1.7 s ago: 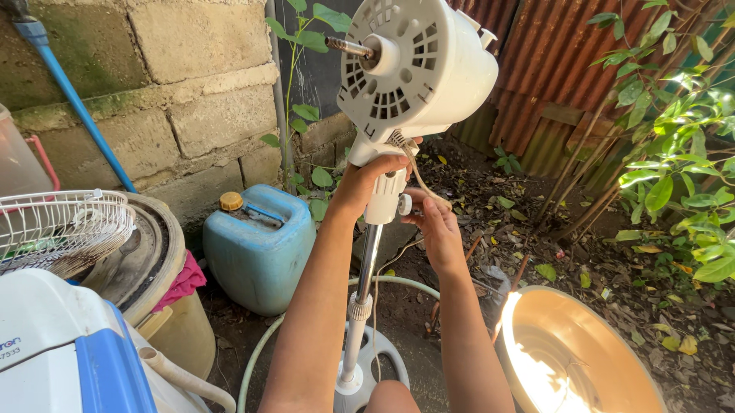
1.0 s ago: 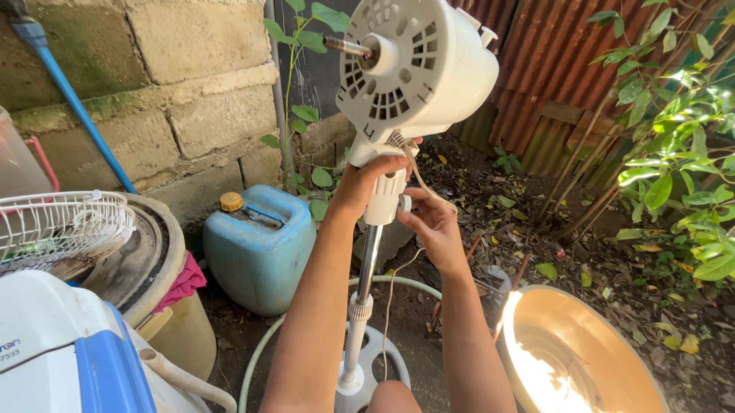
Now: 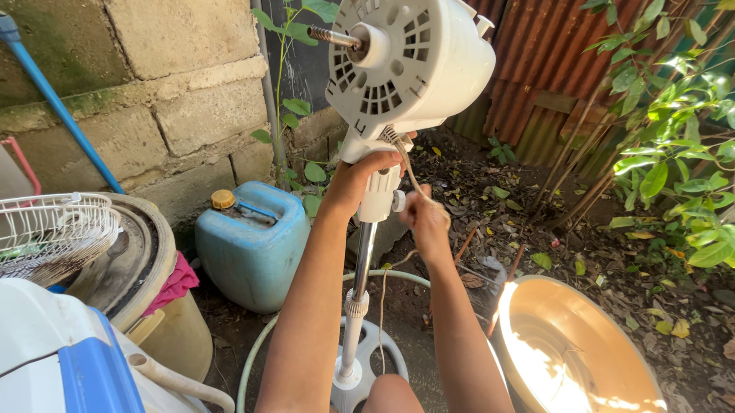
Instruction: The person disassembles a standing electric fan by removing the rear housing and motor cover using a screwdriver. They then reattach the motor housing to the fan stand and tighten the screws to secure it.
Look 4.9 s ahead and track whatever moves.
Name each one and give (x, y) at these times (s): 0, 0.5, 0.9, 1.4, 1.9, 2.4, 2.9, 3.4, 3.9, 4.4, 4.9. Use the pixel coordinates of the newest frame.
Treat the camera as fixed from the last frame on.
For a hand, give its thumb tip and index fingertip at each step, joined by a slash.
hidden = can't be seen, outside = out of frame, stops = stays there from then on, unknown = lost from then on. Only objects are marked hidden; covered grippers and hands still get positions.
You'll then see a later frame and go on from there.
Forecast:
right hand: (419, 186)/(402, 212) (422, 195)/(406, 200) (402, 205)/(397, 199) (401, 211)/(399, 195) (398, 215)/(405, 186) (395, 203)/(392, 190) (397, 207)/(401, 188) (402, 190)/(383, 179) (399, 197)/(398, 189) (399, 187)/(384, 190) (397, 193)/(393, 181)

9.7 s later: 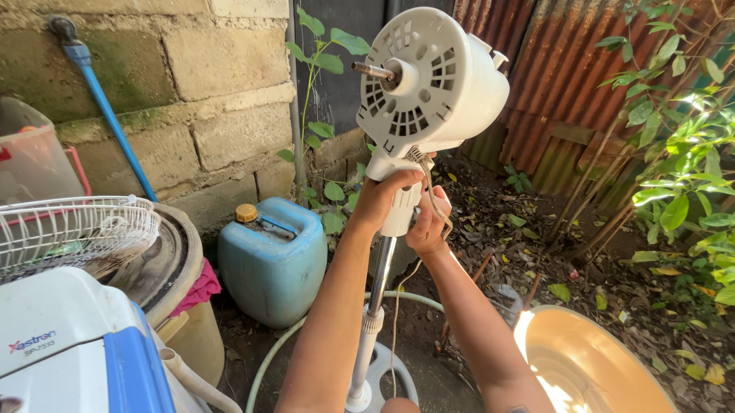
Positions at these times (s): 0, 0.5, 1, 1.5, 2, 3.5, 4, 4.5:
white standing fan with motor housing: (428, 96) (430, 99) (426, 119) (429, 103) (435, 114) (436, 66) stops
small dark-handled brush: hidden hidden hidden hidden outside outside outside (123, 343)
left hand: (415, 172)/(425, 152) (416, 177)/(426, 160) (424, 173)/(425, 167) (417, 174)/(411, 160) (412, 213)/(397, 195) outside outside outside
right hand: (421, 207)/(402, 191) (422, 203)/(418, 225) (400, 244)/(404, 235) (376, 255)/(387, 247) (378, 258)/(392, 241) outside outside (21, 312)/(16, 281)

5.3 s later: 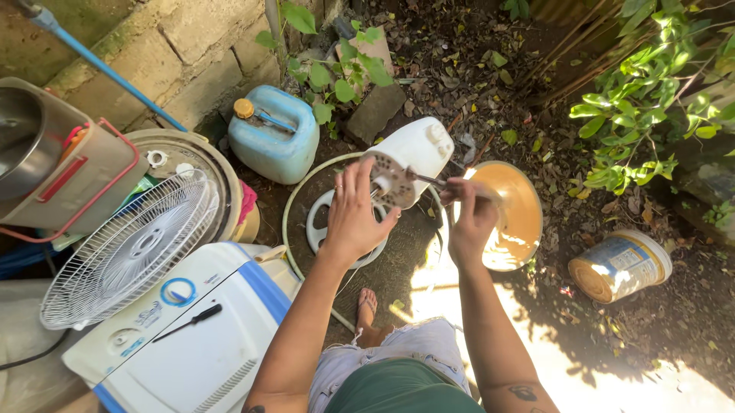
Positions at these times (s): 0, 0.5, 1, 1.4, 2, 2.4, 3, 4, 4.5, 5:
white standing fan with motor housing: (408, 161) (405, 160) (398, 168) (381, 182) (376, 192) (376, 203) (372, 203) stops
small dark-handled brush: (436, 182) (451, 144) (448, 149) (423, 169) (412, 155) (411, 152) (428, 163) (429, 169) (427, 199) (441, 204)
left hand: (397, 209)/(369, 158) (420, 193)/(379, 142) (404, 204)/(363, 151) (389, 218)/(346, 169) (382, 232)/(339, 181) (379, 243)/(337, 193) (377, 245)/(334, 195) stops
right hand: (459, 187)/(450, 184) (457, 137)/(447, 140) (451, 144)/(446, 141) (426, 167)/(427, 164) (412, 156)/(411, 153) (415, 147)/(415, 149) (429, 165)/(429, 163) (429, 172)/(427, 170) (426, 196)/(424, 197) (436, 203)/(431, 202)

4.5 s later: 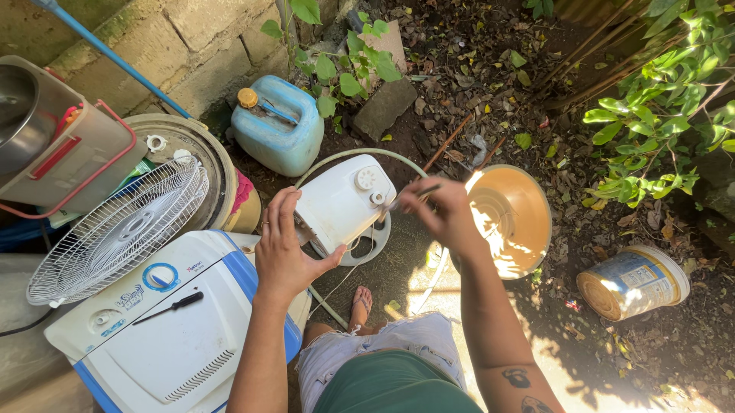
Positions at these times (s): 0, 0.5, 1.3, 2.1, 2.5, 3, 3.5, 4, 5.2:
white standing fan with motor housing: (345, 201) (345, 202) (343, 205) (342, 204) (340, 208) (329, 215) (332, 233) (343, 242) (349, 212)
small dark-handled brush: (410, 198) (426, 205) (394, 201) (395, 192) (390, 193) (340, 222) (333, 219) (328, 196) (376, 253)
left hand: (344, 246)/(297, 191) (344, 247)/(298, 192) (342, 251)/(297, 196) (342, 250)/(296, 195) (341, 254)/(295, 199) (336, 261)/(288, 203) (337, 276)/(282, 209) (335, 284)/(287, 213) (343, 261)/(311, 195)
right hand: (401, 195)/(400, 196) (413, 203)/(408, 201) (383, 204)/(383, 199) (392, 183)/(390, 186) (377, 190)/(374, 188) (332, 228)/(330, 224) (339, 206)/(337, 211) (319, 191)/(316, 197) (370, 250)/(365, 249)

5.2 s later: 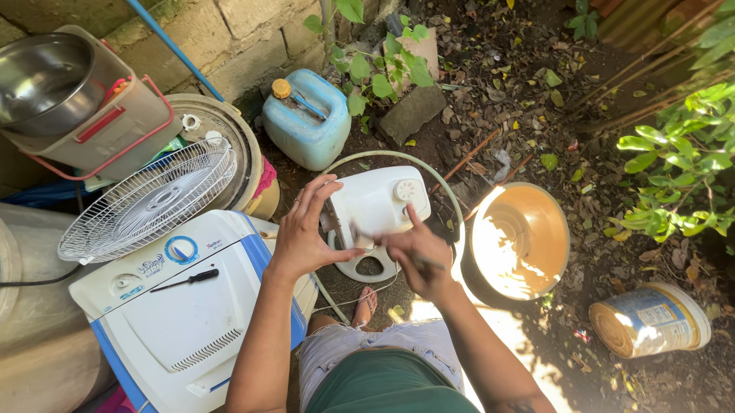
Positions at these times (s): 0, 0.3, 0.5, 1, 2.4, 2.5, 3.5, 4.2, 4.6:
white standing fan with motor housing: (374, 206) (370, 204) (367, 197) (379, 180) (345, 148) (348, 146) stops
small dark-handled brush: (396, 249) (391, 252) (392, 263) (399, 247) (370, 203) (385, 194) (382, 178) (379, 185) (367, 192)
left hand: (362, 253)/(340, 185) (357, 250)/(332, 183) (357, 244)/(328, 175) (370, 218)/(341, 155) (335, 175)/(305, 120) (337, 174)/(307, 119) (333, 167)/(302, 113) (335, 170)/(306, 115) (336, 172)/(308, 117)
right hand: (390, 245)/(386, 244) (390, 250)/(385, 250) (384, 261)/(380, 259) (390, 241)/(384, 236) (364, 200)/(361, 189) (373, 189)/(371, 182) (371, 172)/(362, 169) (368, 181)/(361, 179) (358, 189)/(355, 185)

